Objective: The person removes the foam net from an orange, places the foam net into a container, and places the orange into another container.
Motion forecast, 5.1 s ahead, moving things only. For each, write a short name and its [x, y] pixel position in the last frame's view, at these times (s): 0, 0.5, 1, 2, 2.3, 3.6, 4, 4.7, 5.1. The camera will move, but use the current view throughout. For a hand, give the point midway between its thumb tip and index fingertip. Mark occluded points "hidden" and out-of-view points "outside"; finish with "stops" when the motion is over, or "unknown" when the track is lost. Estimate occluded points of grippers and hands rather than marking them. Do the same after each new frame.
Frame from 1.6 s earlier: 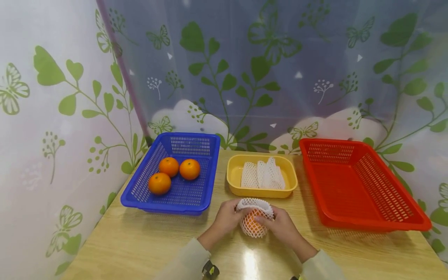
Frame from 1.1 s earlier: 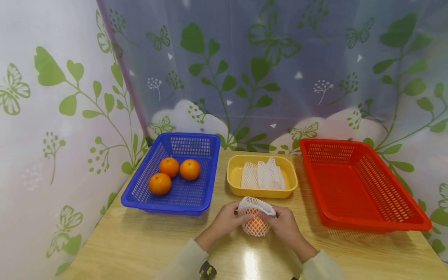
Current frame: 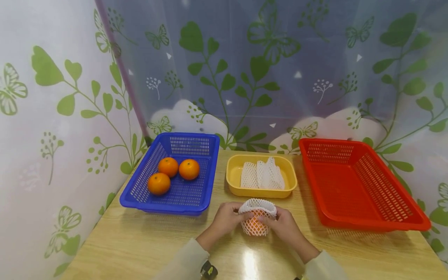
white foam net: [257, 215] [255, 211] [254, 213] [255, 213] [255, 213] [256, 214] [256, 211] [252, 208] [252, 207]
left hand: [251, 209] [250, 203] [251, 206] [250, 206] [249, 203] [252, 210] [250, 209] [246, 200] [247, 200]

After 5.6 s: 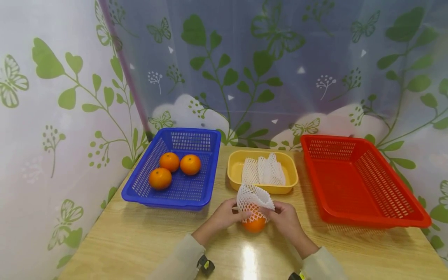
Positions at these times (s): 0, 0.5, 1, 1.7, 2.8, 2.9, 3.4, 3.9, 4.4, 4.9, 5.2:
white foam net: [254, 201] [258, 202] [257, 201] [258, 200] [256, 192] [256, 191] [257, 191] [258, 187] [265, 178] [261, 159] [255, 159]
left hand: [249, 202] [248, 202] [247, 198] [252, 201] [249, 198] [249, 197] [253, 200] [254, 199] [256, 204] [257, 210] [257, 210]
right hand: [259, 204] [258, 202] [257, 203] [259, 202] [260, 199] [260, 199] [260, 198] [264, 195] [271, 182] [266, 168] [263, 165]

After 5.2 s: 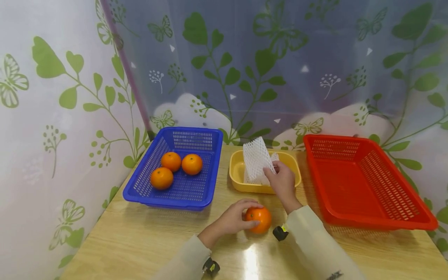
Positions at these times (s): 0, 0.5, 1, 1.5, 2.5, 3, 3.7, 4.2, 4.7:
orange: [258, 219] [258, 219] [258, 219] [258, 219] [258, 221] [254, 214] [225, 191] [190, 170] [176, 166]
left hand: [259, 211] [259, 210] [259, 212] [259, 211] [263, 214] [259, 206] [227, 183] [194, 163] [182, 158]
right hand: [265, 165] [264, 164] [262, 167] [257, 171] [255, 171] [254, 170] [239, 170] [216, 173] [207, 184]

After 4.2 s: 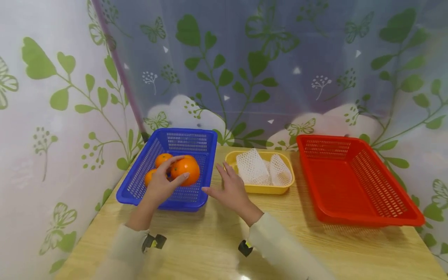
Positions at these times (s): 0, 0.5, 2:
orange: [185, 170] [171, 167] [179, 182]
left hand: [188, 164] [176, 159] [186, 172]
right hand: [211, 174] [201, 184] [202, 186]

